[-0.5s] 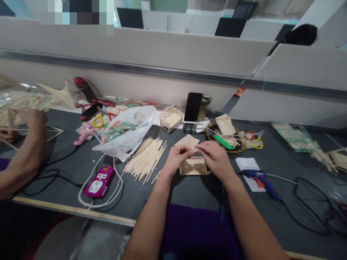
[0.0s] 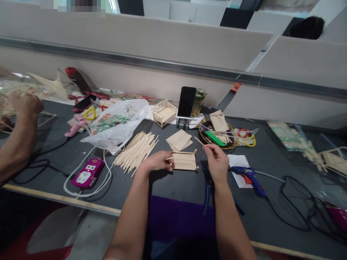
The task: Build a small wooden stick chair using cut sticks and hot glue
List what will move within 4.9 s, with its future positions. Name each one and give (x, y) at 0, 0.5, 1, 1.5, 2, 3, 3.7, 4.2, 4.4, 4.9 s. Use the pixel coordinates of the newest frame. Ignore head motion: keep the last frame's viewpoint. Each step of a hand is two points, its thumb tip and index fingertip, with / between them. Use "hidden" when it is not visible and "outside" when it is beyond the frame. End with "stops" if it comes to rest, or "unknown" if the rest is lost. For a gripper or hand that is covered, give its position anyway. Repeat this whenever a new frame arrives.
wooden stick chair frame: (184, 161) (185, 151) stops
short wooden stick: (200, 142) (185, 145) (182, 144) (183, 145) (185, 144) stops
spare short wooden stick: (169, 159) (163, 143) (162, 142) (165, 142) stops
left hand: (172, 170)/(174, 168) (179, 145)/(178, 143) (178, 141)/(177, 143) (180, 142)/(177, 144) (179, 142)/(177, 144) stops
right hand: (206, 147)/(204, 147) (195, 143)/(192, 145) (191, 144)/(188, 146) (191, 144)/(188, 145) (197, 144)/(198, 139) stops

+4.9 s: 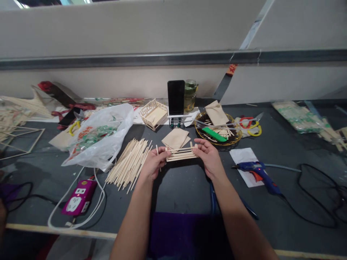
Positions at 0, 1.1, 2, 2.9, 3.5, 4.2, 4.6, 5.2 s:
left hand: (173, 152)/(170, 153) (171, 149)/(169, 154) (172, 150)/(169, 153) (170, 150)/(168, 151) (171, 150)/(168, 152) (171, 150)/(168, 153) (169, 149)/(168, 152) (167, 148)/(169, 149)

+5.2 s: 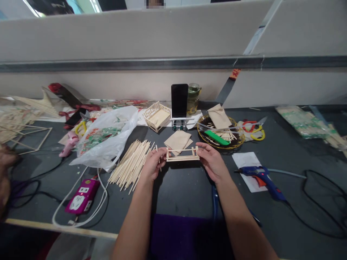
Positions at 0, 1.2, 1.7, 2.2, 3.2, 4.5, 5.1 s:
right hand: (196, 150)/(197, 144) (197, 149)/(197, 147) (197, 150)/(196, 147) (195, 151)/(194, 152) (193, 151)/(194, 156) (198, 154)/(194, 150) (181, 166)/(182, 167)

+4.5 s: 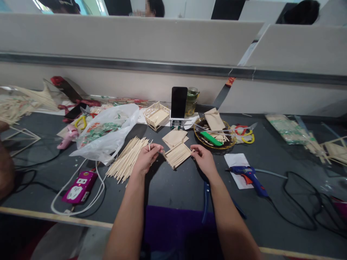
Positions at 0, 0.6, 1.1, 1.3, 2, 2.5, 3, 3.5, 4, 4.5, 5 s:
wooden stick chair frame: (178, 155) (176, 156) (173, 157) (184, 159) (173, 161) (178, 151) (176, 152) (177, 153) (176, 151) stops
short wooden stick: hidden hidden hidden hidden (169, 150) (188, 149) (190, 147) (189, 147) (181, 144) (174, 146) (176, 144)
spare short wooden stick: (150, 148) (154, 147) (147, 146) (150, 145) (165, 153) (167, 154) (162, 153) (159, 150) (154, 147) stops
left hand: (163, 146)/(163, 149) (165, 146)/(164, 147) (157, 144)/(159, 143) (158, 142)/(162, 144) (173, 157)/(172, 158) (179, 155)/(177, 152) (172, 155)/(166, 160) (168, 152)/(167, 151) (165, 147)/(167, 148) (165, 145)/(167, 150) (169, 146)/(165, 151)
right hand: (193, 152)/(190, 148) (177, 163)/(177, 164) (175, 154)/(176, 157) (182, 146)/(183, 147) (171, 154)/(168, 154) (185, 152)/(184, 149) (194, 150)/(199, 151) (195, 150)/(194, 151) (192, 142)/(188, 143) (186, 142)/(182, 145) (188, 141)/(187, 135)

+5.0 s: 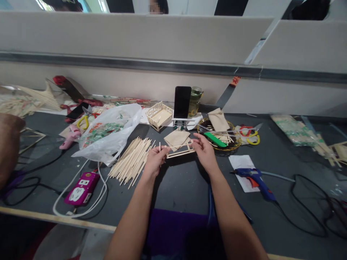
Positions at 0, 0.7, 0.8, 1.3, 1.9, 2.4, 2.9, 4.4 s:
right hand: (192, 142)/(191, 136) (190, 147)/(191, 146) (190, 147)/(191, 147) (192, 147)/(192, 150) (191, 147)/(192, 150) (189, 148)/(189, 149) (189, 147)/(189, 149) (189, 149)/(191, 152)

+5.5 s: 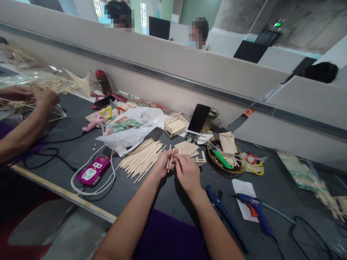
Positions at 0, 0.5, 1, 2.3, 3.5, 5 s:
short wooden stick: (171, 162) (174, 159) (198, 160) (191, 154) stops
left hand: (177, 151)/(178, 152) (176, 152)/(178, 151) (187, 154)/(184, 158) (186, 150)/(177, 156) stops
right hand: (178, 161)/(171, 154) (179, 153)/(175, 152) (209, 160)/(207, 160) (199, 156)/(202, 151) stops

